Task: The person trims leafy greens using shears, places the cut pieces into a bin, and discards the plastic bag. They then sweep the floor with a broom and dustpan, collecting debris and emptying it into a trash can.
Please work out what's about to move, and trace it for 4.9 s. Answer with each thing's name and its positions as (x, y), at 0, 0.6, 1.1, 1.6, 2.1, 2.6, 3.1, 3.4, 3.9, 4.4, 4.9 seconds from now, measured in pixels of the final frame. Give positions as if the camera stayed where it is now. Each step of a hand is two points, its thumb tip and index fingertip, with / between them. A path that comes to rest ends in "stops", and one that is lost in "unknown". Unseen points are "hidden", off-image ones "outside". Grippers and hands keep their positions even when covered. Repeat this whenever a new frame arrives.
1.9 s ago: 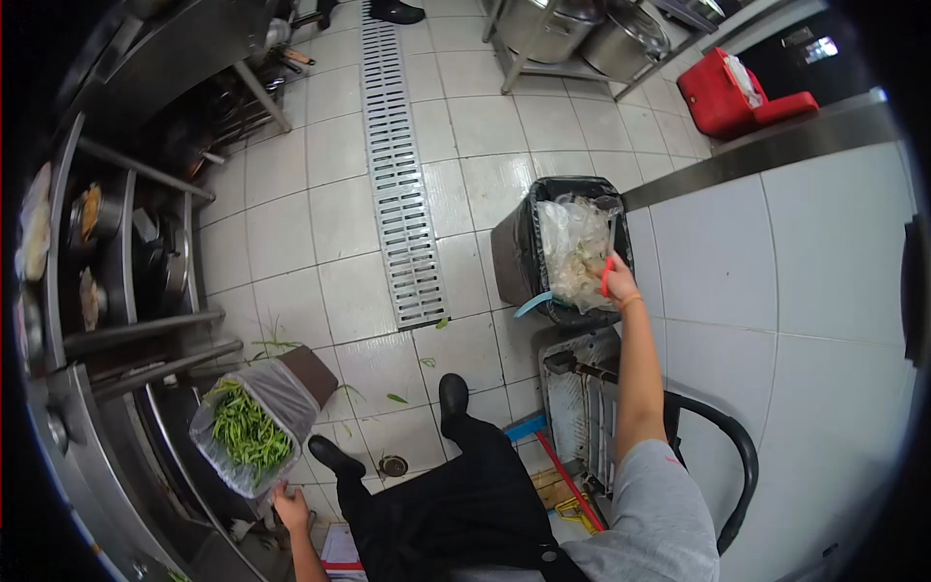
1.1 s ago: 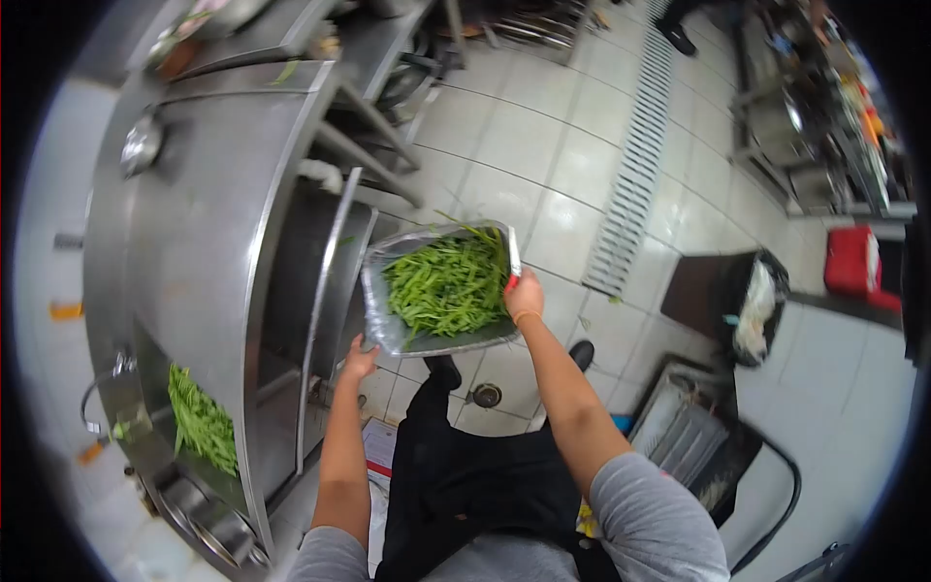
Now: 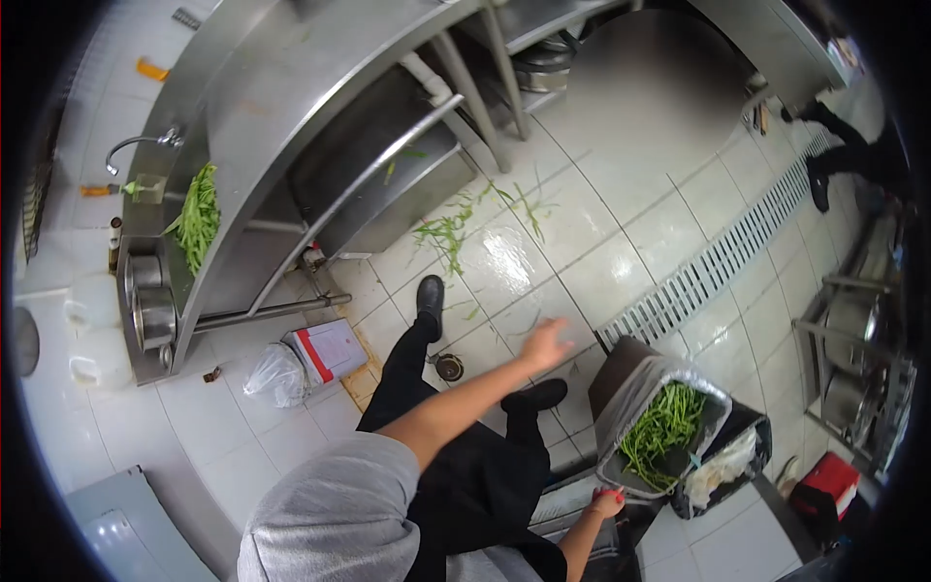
red-handled scissors: (621, 496) (363, 255) (436, 341) (413, 257) (334, 214) (534, 450) (581, 569) (563, 573) (574, 533) (547, 374) (543, 246)
left hand: (569, 343)/(564, 320) (276, 128)/(286, 98) (281, 56)/(262, 46) (246, 39)/(250, 36) (212, 168)/(220, 135) (223, 190)/(230, 176) (307, 186)/(311, 176) (667, 479)/(681, 478) (577, 424)/(588, 413) (448, 306)/(444, 301) (470, 324)/(463, 291)
right hand: (620, 487)/(620, 489) (344, 264)/(363, 257) (425, 338)/(440, 342) (400, 264)/(412, 261) (325, 226)/(332, 218) (513, 451)/(533, 460) (570, 561)/(576, 572) (554, 559)/(567, 568) (558, 530)/(573, 536) (532, 376)/(545, 376) (533, 246)/(541, 249)

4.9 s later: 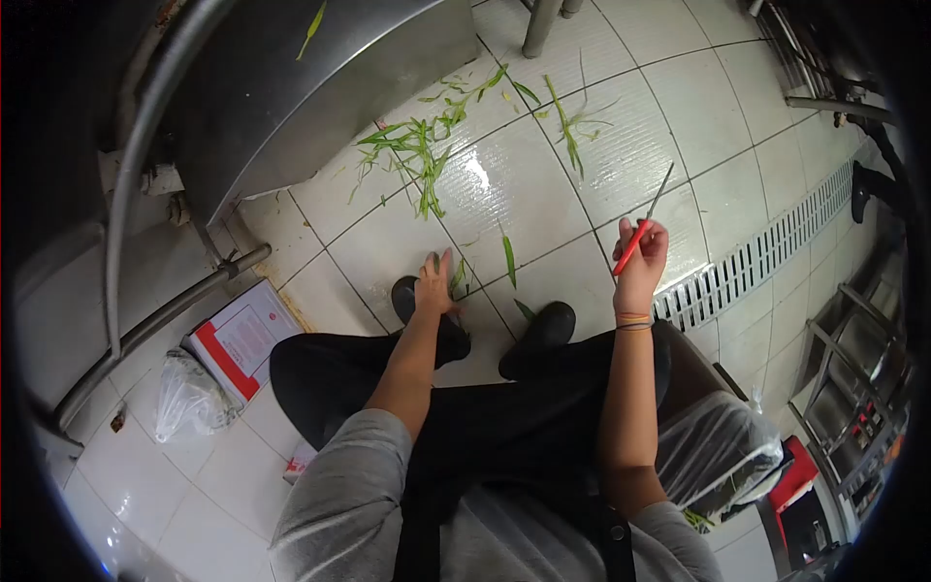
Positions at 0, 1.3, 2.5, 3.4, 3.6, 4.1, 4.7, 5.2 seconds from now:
red-handled scissors: (644, 226) (709, 249) (703, 231) outside outside hidden hidden hidden
loose green leaf scraps: (417, 148) (455, 123) (456, 143) (456, 143) (456, 143) (456, 143) hidden hidden
left hand: (457, 305)/(446, 251) (487, 108)/(473, 94) (581, 135)/(595, 131) (725, 522)/(740, 517) outside/(737, 569) unknown
right hand: (625, 221)/(638, 228) (700, 241)/(701, 242) (690, 224)/(696, 227) outside outside unknown

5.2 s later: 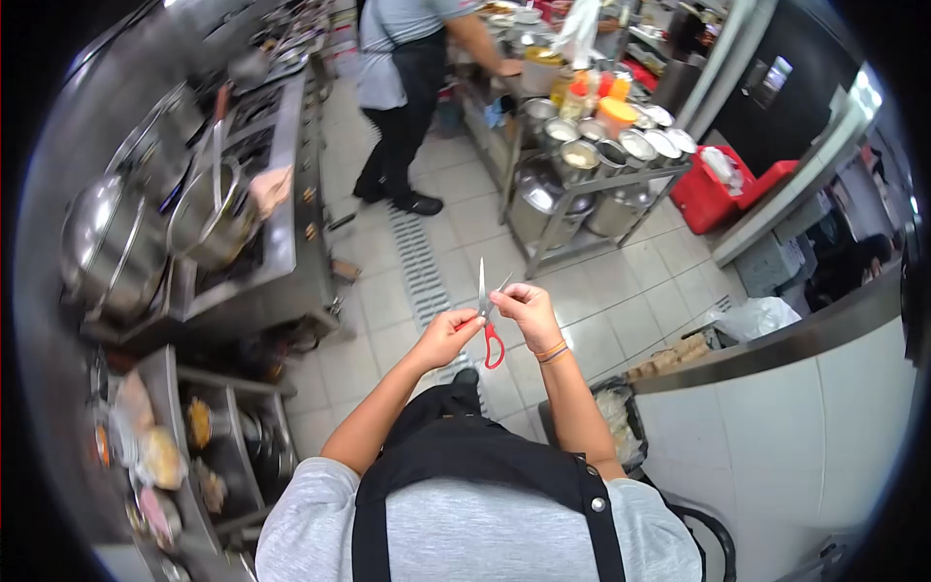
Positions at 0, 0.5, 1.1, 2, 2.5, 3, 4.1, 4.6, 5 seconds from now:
red-handled scissors: (486, 319) (662, 226) (721, 166) (690, 97) (680, 71) (672, 61) hidden hidden hidden
left hand: (480, 323)/(485, 328) (660, 226)/(658, 237) (722, 164)/(720, 172) (690, 97)/(692, 101) (681, 71)/(681, 74) (676, 62)/(674, 62) (730, 146)/(730, 150) (784, 159)/(786, 165) (810, 206)/(811, 211)
right hand: (495, 295)/(497, 301) (689, 222)/(679, 225) (756, 186)/(745, 182) (719, 121)/(718, 124) (704, 152)/(703, 155) (706, 105)/(705, 108) (684, 150)/(682, 146) (693, 194)/(689, 190) (745, 281)/(741, 286)

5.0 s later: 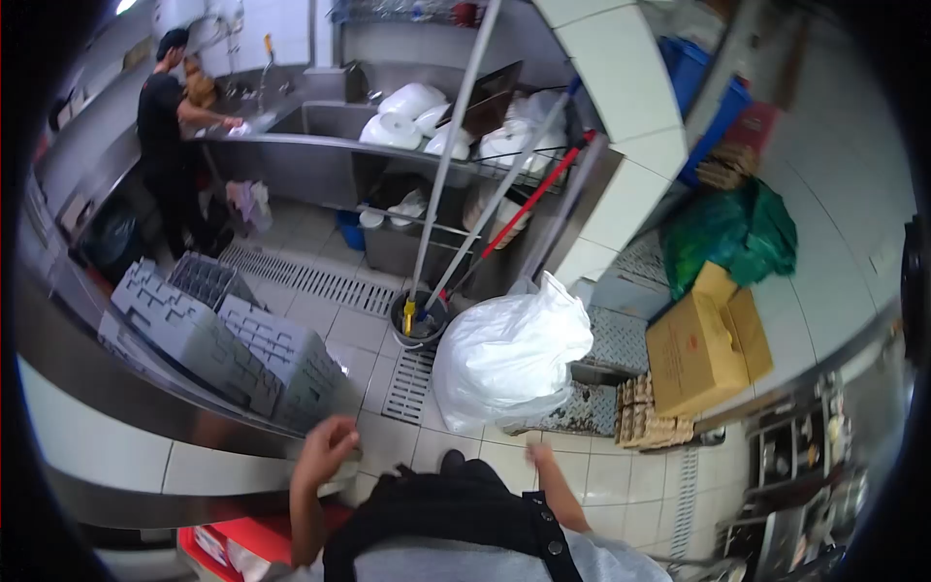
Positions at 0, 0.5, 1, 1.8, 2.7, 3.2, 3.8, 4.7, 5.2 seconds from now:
red broom with black bristles: (516, 221) (516, 221) (515, 245) (503, 255) (487, 262) (488, 262) (508, 288) (612, 249) (746, 420)
blue dustpan with long black handle: (351, 230) (351, 230) (351, 226) (352, 220) (363, 231) (358, 225) (397, 196) (338, 292) (392, 377)
left hand: (355, 436)/(355, 423) (350, 243)/(349, 251) (396, 169)/(388, 163) (378, 205)/(371, 214) (384, 220)/(378, 227) (384, 254)/(379, 259) (396, 335)/(389, 341) (367, 354)/(367, 363) unknown
right hand: (524, 445)/(527, 444) (545, 175)/(549, 190) (562, 198)/(567, 200) (536, 213)/(532, 224) (527, 229)/(524, 239) (527, 229)/(524, 234) (522, 269)/(521, 273) (769, 243)/(742, 233) unknown

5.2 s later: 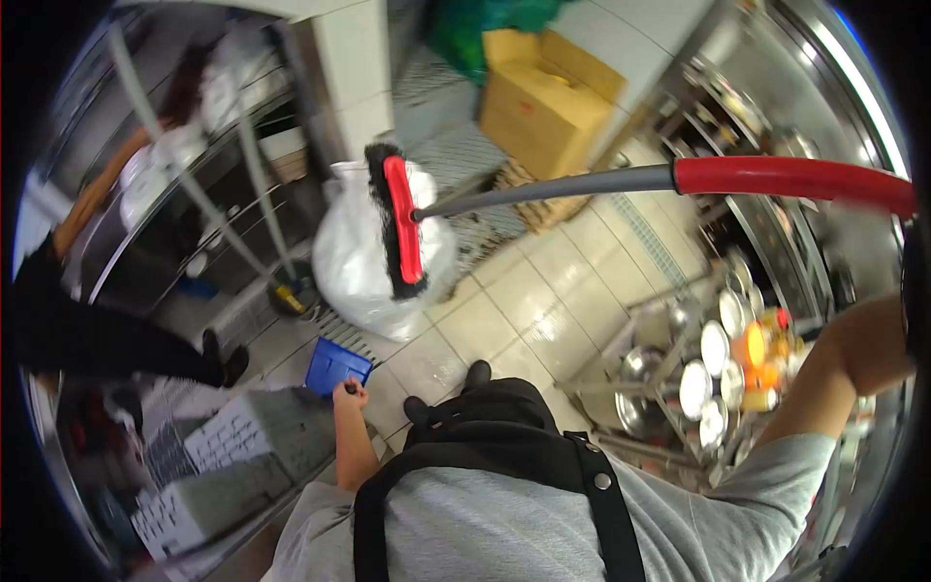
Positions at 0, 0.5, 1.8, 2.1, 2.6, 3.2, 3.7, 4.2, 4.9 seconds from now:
red broom with black bristles: (631, 168) (801, 269) (778, 152) (758, 118) (716, 127) (689, 171) (703, 146) (680, 101) (667, 92)
blue dustpan with long black handle: (323, 354) (451, 361) (682, 175) (687, 150) (671, 119) (671, 109) (647, 96) (641, 108) (639, 100)

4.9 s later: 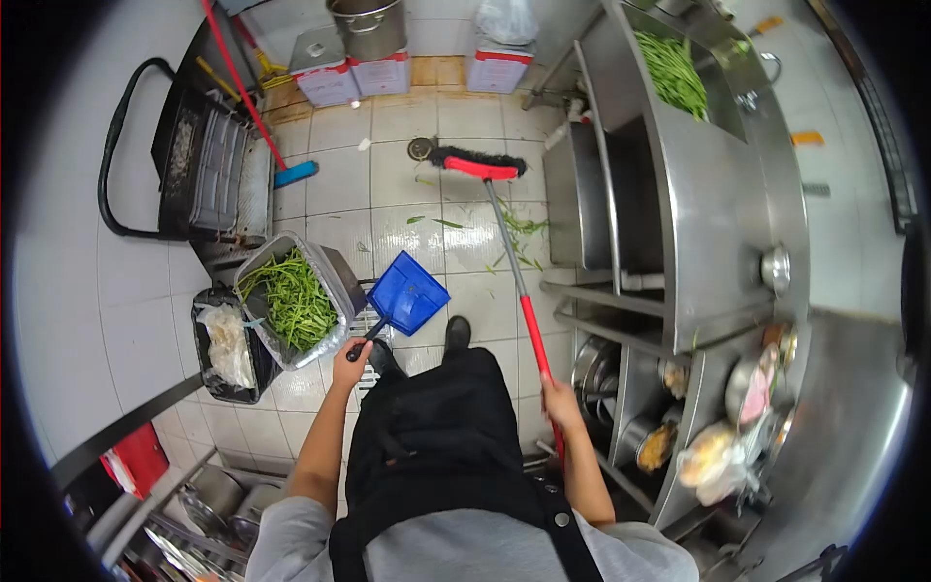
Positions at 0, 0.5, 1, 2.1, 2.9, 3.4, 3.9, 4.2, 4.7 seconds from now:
red broom with black bristles: (529, 320) (537, 225) (564, 280) (454, 240) (461, 279) (519, 256) (509, 378) (531, 298) (539, 357)
blue dustpan with long black handle: (406, 294) (421, 267) (432, 272) (392, 302) (375, 328) (385, 309) (401, 302) (416, 306) (437, 314)
left hand: (370, 345)/(365, 343) (379, 346)/(376, 343) (387, 352)/(383, 348) (379, 405)/(375, 403) (368, 422)/(364, 420) (372, 395)/(369, 392) (379, 358)/(376, 355) (367, 376)/(366, 373) (381, 389)/(379, 386)
right hand: (544, 372)/(541, 393) (542, 244)/(546, 254) (571, 311)/(570, 327) (465, 253)/(476, 263) (483, 298)/(496, 298) (536, 282)/(541, 306) (523, 400)/(525, 419) (538, 327)/(535, 344) (541, 380)/(534, 399)

